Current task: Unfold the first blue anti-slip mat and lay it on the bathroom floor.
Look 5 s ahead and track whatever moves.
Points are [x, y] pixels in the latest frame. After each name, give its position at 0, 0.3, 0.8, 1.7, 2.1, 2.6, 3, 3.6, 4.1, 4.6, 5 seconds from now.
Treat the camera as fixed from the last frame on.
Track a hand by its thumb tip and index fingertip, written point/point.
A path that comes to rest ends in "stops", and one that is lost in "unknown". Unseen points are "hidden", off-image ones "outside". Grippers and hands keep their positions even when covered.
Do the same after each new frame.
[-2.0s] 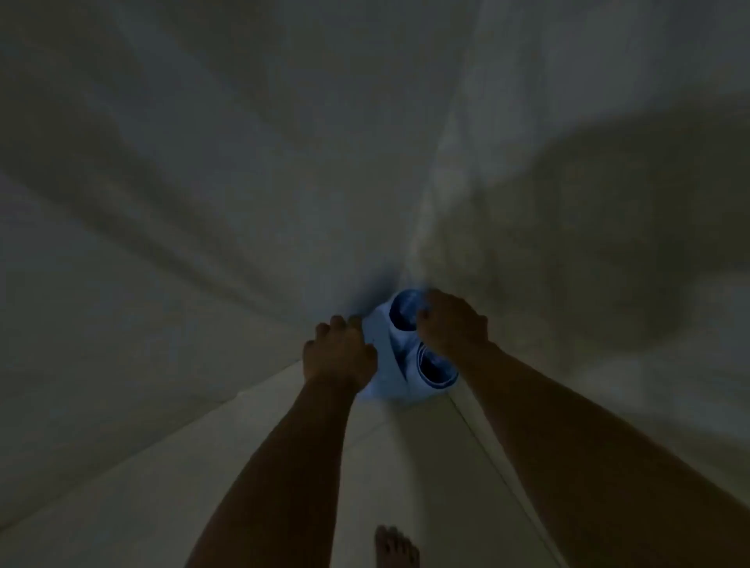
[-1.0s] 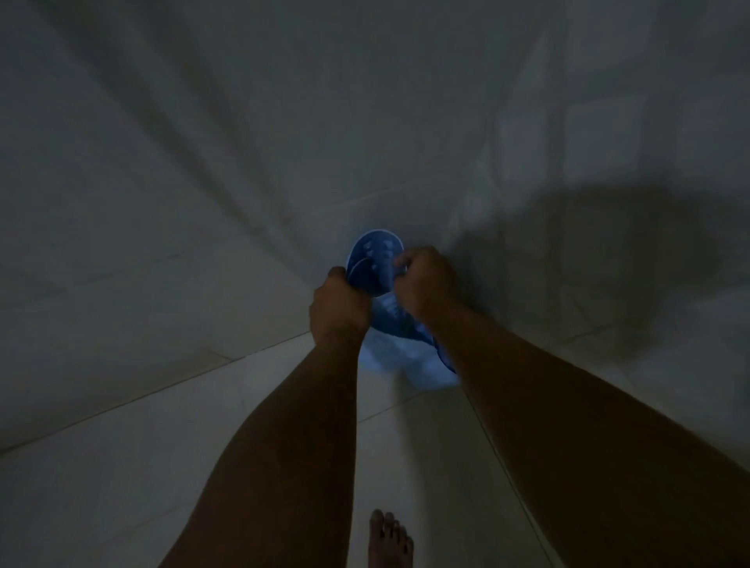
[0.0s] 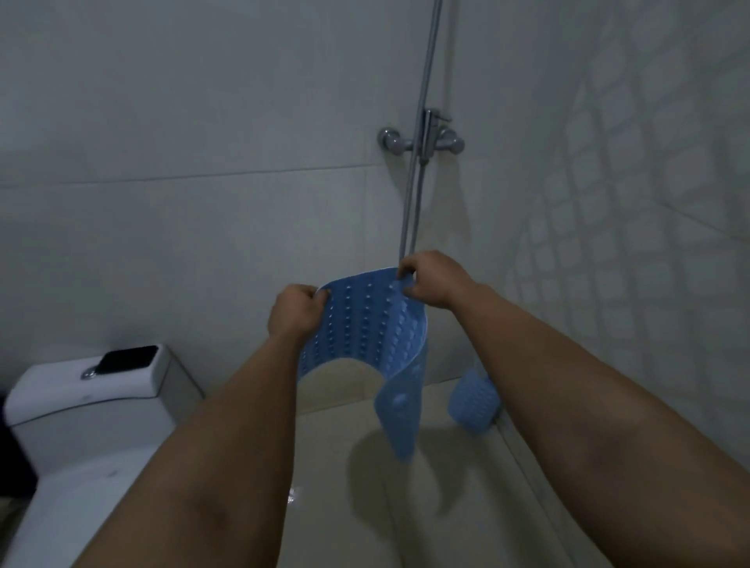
blue anti-slip bath mat: [369, 328] [370, 353] [352, 461] [337, 413] [345, 484] stops
left hand: [327, 290]/[324, 313] [317, 311]/[311, 321] [295, 436]/[293, 438] [306, 442]/[312, 424] [346, 528]/[330, 513] [338, 512]/[325, 502] [312, 492]/[296, 478] [313, 491]/[294, 477] [315, 493]/[295, 477] [313, 494]/[295, 478] [306, 490]/[293, 476]
right hand: [406, 291]/[399, 276] [417, 353]/[414, 351] [421, 417]/[413, 422] [407, 406]/[397, 395] [401, 505]/[401, 481] [372, 485]/[377, 470] [350, 479]/[360, 459] [343, 480]/[357, 455] [344, 482]/[358, 456] [344, 484]/[358, 457] [345, 472]/[359, 456]

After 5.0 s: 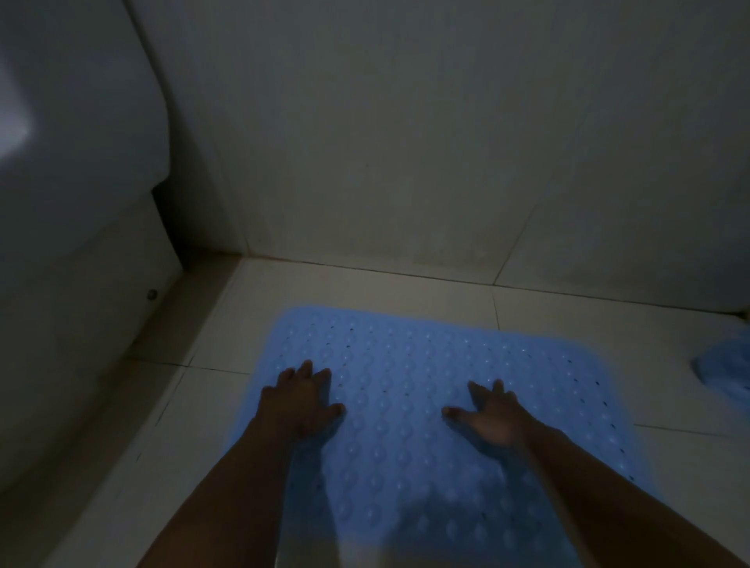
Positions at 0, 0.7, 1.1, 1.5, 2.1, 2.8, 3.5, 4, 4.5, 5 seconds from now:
left hand: [344, 405]/[323, 366] [336, 346]/[319, 312] [337, 351]/[316, 319] [339, 348]/[320, 318] [314, 331]/[312, 310] [313, 317]/[308, 293] [420, 352]/[400, 322] [407, 324]/[397, 316] [401, 331]/[391, 319] [397, 315]/[386, 310]
right hand: [443, 403]/[473, 383] [393, 351]/[399, 342] [394, 357]/[401, 353] [387, 362]/[394, 358] [329, 338]/[350, 314] [343, 308]/[357, 291] [449, 329]/[450, 310] [454, 321]/[455, 320] [408, 349]/[430, 326] [415, 333]/[430, 323]

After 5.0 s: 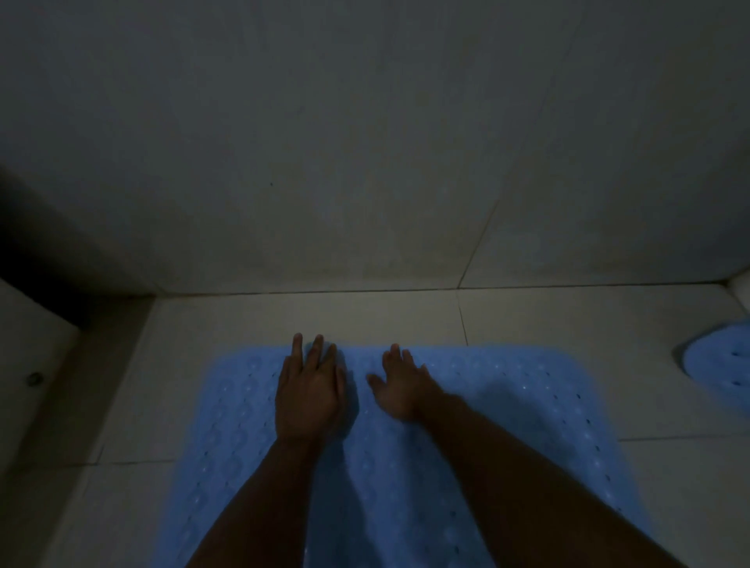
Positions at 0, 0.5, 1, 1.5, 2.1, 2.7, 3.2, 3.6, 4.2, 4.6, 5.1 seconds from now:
left hand: [342, 364]/[332, 348] [441, 390]/[418, 355] [436, 369]/[415, 350] [413, 381]/[400, 354] [496, 362]/[481, 329] [541, 399]/[514, 357] [535, 394]/[509, 358] [539, 402]/[507, 360] [521, 368]/[513, 326] [503, 372]/[489, 336] [501, 378]/[480, 344]
right hand: [368, 373]/[388, 350] [473, 348]/[472, 333] [466, 363]/[472, 353] [441, 397]/[463, 359] [528, 315]/[519, 315] [572, 357]/[562, 351] [603, 360]/[601, 365] [568, 385]/[558, 373] [538, 376]/[543, 349] [524, 405]/[545, 365] [539, 370]/[546, 358]

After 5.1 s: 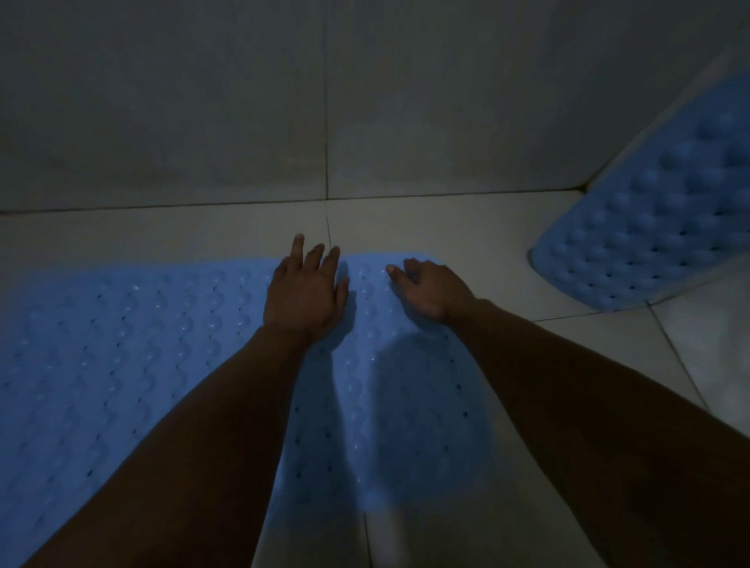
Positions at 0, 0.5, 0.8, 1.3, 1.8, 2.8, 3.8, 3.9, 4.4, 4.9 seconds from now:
left hand: [343, 277]/[328, 246] [331, 296]/[317, 273] [311, 298]/[296, 278] [311, 312]/[301, 291] [325, 316]/[318, 288] [260, 309]/[266, 276] [205, 323]/[202, 298] [234, 327]/[227, 293] [276, 356]/[242, 303] [102, 327]/[95, 294]
right hand: [389, 269]/[407, 263] [373, 329]/[406, 290] [368, 323]/[402, 287] [332, 337]/[367, 296] [347, 278]/[363, 278] [303, 286]/[316, 288] [242, 317]/[262, 304] [252, 294]/[259, 283] [278, 291]/[278, 281] [153, 331]/[180, 305]

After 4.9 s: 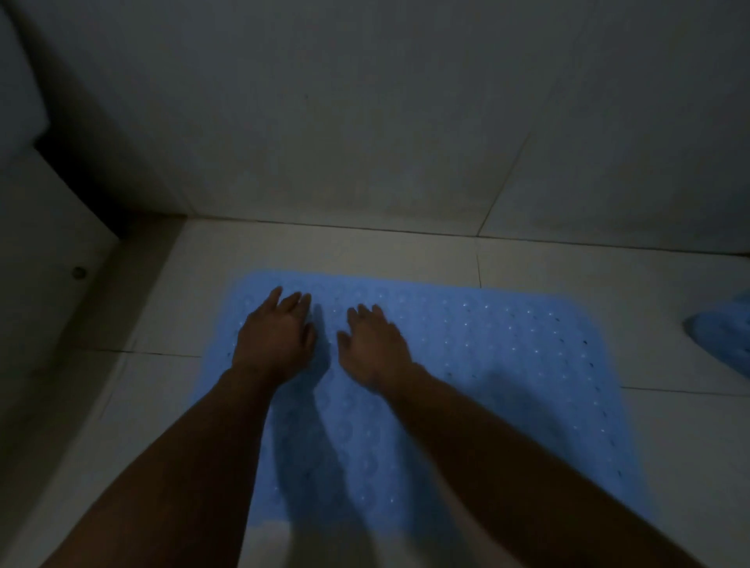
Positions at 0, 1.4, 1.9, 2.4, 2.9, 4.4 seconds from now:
left hand: [310, 324]/[302, 295] [353, 357]/[330, 311] [244, 308]/[243, 281] [213, 330]/[207, 312] [285, 340]/[267, 304] [292, 362]/[258, 317]
right hand: [342, 333]/[356, 315] [384, 305]/[374, 296] [296, 316]/[301, 294] [238, 368]/[274, 319] [284, 284]/[285, 269] [319, 343]/[315, 335]

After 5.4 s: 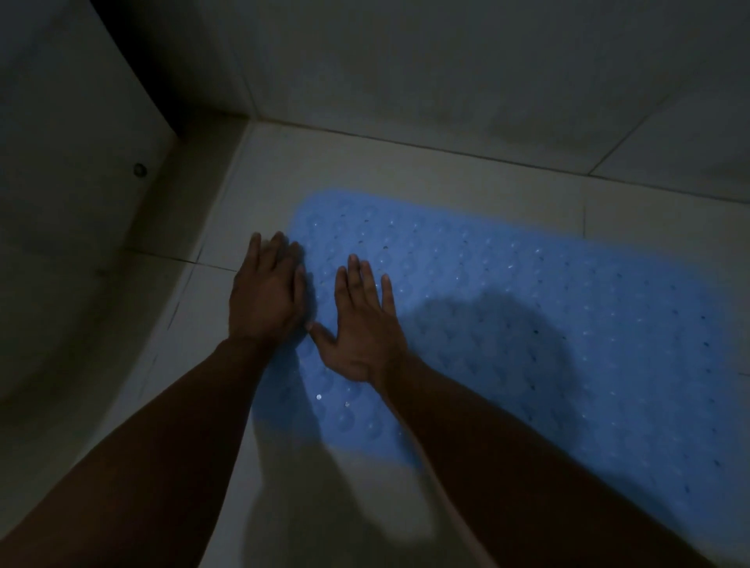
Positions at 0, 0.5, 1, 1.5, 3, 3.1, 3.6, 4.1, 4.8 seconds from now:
left hand: [302, 270]/[291, 246] [416, 321]/[404, 281] [441, 338]/[422, 289] [404, 303]/[394, 272] [553, 396]/[535, 331] [551, 397]/[534, 332] [515, 352]/[503, 320] [512, 335]/[499, 302] [657, 398]/[640, 345]
right hand: [313, 324]/[343, 270] [451, 231]/[437, 220] [481, 277]/[469, 265] [441, 316]/[455, 283] [576, 305]/[552, 310] [577, 308]/[551, 309] [556, 360]/[561, 322] [518, 377]/[565, 326] [700, 371]/[675, 354]

